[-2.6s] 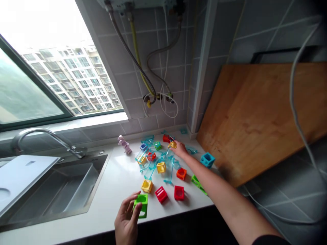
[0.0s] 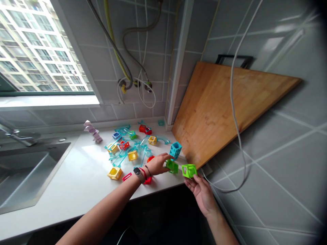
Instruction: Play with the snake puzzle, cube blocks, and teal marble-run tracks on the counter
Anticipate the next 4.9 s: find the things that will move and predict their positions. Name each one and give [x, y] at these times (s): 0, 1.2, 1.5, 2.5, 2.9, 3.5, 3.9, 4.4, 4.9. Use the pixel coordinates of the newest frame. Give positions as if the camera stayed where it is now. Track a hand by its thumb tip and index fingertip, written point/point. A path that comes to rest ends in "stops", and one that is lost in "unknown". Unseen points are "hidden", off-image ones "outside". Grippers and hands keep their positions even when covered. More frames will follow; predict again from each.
green cube block: [189, 171] [141, 203] [140, 203] [146, 189] [149, 188] [145, 194] [132, 198] [117, 204] [114, 204]
green double cube block: [172, 166] [133, 187] [131, 187] [134, 181] [134, 183] [129, 191] [115, 195] [99, 202] [97, 202]
left hand: [169, 171]/[175, 161] [137, 194]/[138, 181] [134, 192]/[137, 181] [136, 181]/[137, 176] [138, 183]/[140, 175] [135, 194]/[136, 181] [121, 194]/[124, 184] [106, 201]/[111, 193] [101, 201]/[107, 195]
right hand: [195, 176]/[192, 173] [138, 190]/[145, 174] [141, 186]/[144, 176] [151, 187]/[152, 176] [153, 188]/[152, 177] [149, 195]/[149, 182] [141, 178]/[140, 172] [129, 133]/[131, 130] [132, 136]/[133, 133]

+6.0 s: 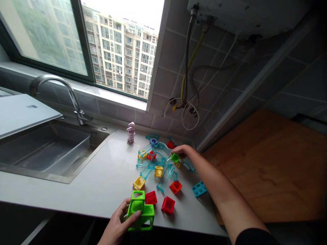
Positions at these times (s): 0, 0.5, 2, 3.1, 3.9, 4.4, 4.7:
green cube block: [147, 217] [154, 204] [170, 218] [175, 239] outside [193, 200] [193, 147]
green double cube block: [135, 209] [141, 195] [159, 199] [164, 215] outside [184, 191] [189, 141]
green cube block: [175, 158] [173, 168] [172, 198] [179, 213] outside [194, 190] [195, 141]
left hand: [139, 208]/[137, 200] [147, 194]/[145, 186] [163, 199]/[158, 190] [164, 212]/[156, 189] outside/[165, 236] [145, 223]/[145, 208] [128, 188]/[126, 187]
right hand: [171, 156]/[172, 157] [177, 162]/[171, 161] [174, 205]/[172, 187] [179, 224]/[176, 201] outside/[175, 228] [191, 201]/[187, 180] [191, 145]/[194, 138]

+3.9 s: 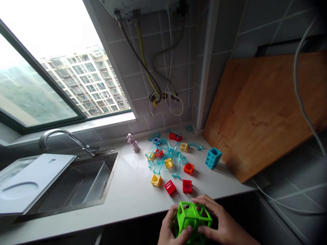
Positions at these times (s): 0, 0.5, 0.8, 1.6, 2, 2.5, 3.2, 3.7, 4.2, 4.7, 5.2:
green cube block: [200, 233] [192, 173] [188, 129] [179, 129] [178, 128] [175, 130] [178, 129] [180, 128] stops
green double cube block: [185, 219] [182, 170] [183, 126] [175, 128] [175, 127] [172, 129] [174, 128] stops
green cube block: [202, 214] [191, 165] [188, 123] [178, 126] [177, 125] [175, 127] [177, 126] stops
yellow cube block: [169, 163] [169, 163] [169, 163] [169, 163] [169, 163] [169, 163] [169, 163] [169, 163] [169, 163] [168, 160] [171, 154]
left hand: [191, 231]/[186, 211] [165, 207]/[163, 197] [146, 188]/[145, 188] [149, 189]/[149, 192] [148, 188]/[149, 191] [153, 189]/[150, 198] [152, 188]/[151, 196] [155, 188]/[152, 196] stops
right hand: [200, 232]/[191, 201] [192, 174]/[183, 160] [185, 128]/[185, 121] [179, 129]/[176, 124] [177, 126]/[177, 121] [173, 130]/[173, 128] [171, 133]/[171, 130] [161, 160]/[163, 159] [170, 169]/[166, 165] [171, 163]/[164, 163] [169, 153]/[169, 153]

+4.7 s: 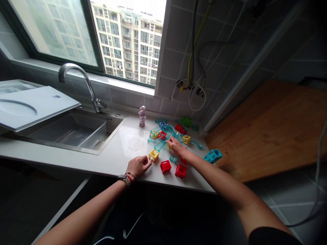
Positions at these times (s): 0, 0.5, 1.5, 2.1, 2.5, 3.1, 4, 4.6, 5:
yellow cube block: [170, 144] [175, 139] [168, 141] [163, 143] [176, 164] [202, 186] [205, 198] [206, 203] [207, 203]
yellow cube block: [154, 155] [154, 155] [154, 155] [142, 161] [149, 179] [181, 191] [190, 194] [193, 199] [194, 201]
left hand: [152, 161]/[146, 165] [151, 161]/[147, 166] [158, 158]/[154, 147] [145, 163]/[141, 154] [153, 177]/[151, 171] [190, 190]/[185, 182] [199, 187]/[193, 186] [200, 190]/[199, 196] [206, 202]/[199, 197]
right hand: [172, 147]/[166, 144] [175, 137]/[174, 137] [170, 137]/[163, 141] [166, 141]/[164, 141] [179, 160]/[177, 158] [204, 178]/[197, 179] [210, 201]/[207, 189] [213, 207]/[216, 202] [214, 211]/[212, 196]

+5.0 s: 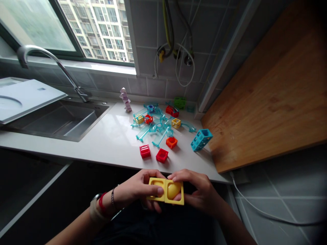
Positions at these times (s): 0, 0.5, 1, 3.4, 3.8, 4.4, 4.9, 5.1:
yellow cube block: [174, 192] [172, 193] [169, 195] hidden [132, 175] [142, 171] [150, 180] [151, 182]
yellow cube block: [157, 189] [155, 189] [152, 192] hidden [120, 170] [132, 163] [142, 167] [144, 169]
yellow cube block: [176, 123] [176, 123] [176, 123] [176, 120] [180, 122] [170, 153] [169, 161] [169, 161]
left hand: [165, 191]/[167, 184] [164, 200]/[163, 184] [160, 205]/[160, 186] unknown
right hand: [175, 201]/[173, 184] [174, 190]/[163, 183] [172, 192]/[159, 186] [174, 117]/[175, 119] [182, 116]/[179, 119] [173, 141]/[170, 139] [177, 151]/[169, 153] [171, 159]/[169, 153]

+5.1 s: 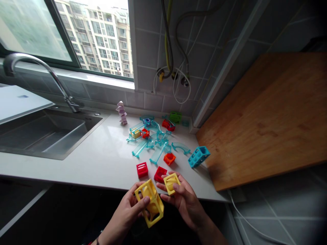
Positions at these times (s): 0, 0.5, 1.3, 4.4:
yellow cube block: [154, 210] [152, 217] [144, 230] [129, 235]
yellow cube block: [145, 194] [148, 196] [145, 204] [130, 207]
yellow cube block: [172, 184] [168, 191] [160, 202] [148, 204]
left hand: [150, 196]/[150, 187] [153, 202]/[152, 185] [148, 207]/[148, 187] [136, 206]/[140, 194]
right hand: [176, 182]/[171, 174] [174, 181]/[165, 186] [163, 188]/[156, 193] [170, 244]/[169, 216]

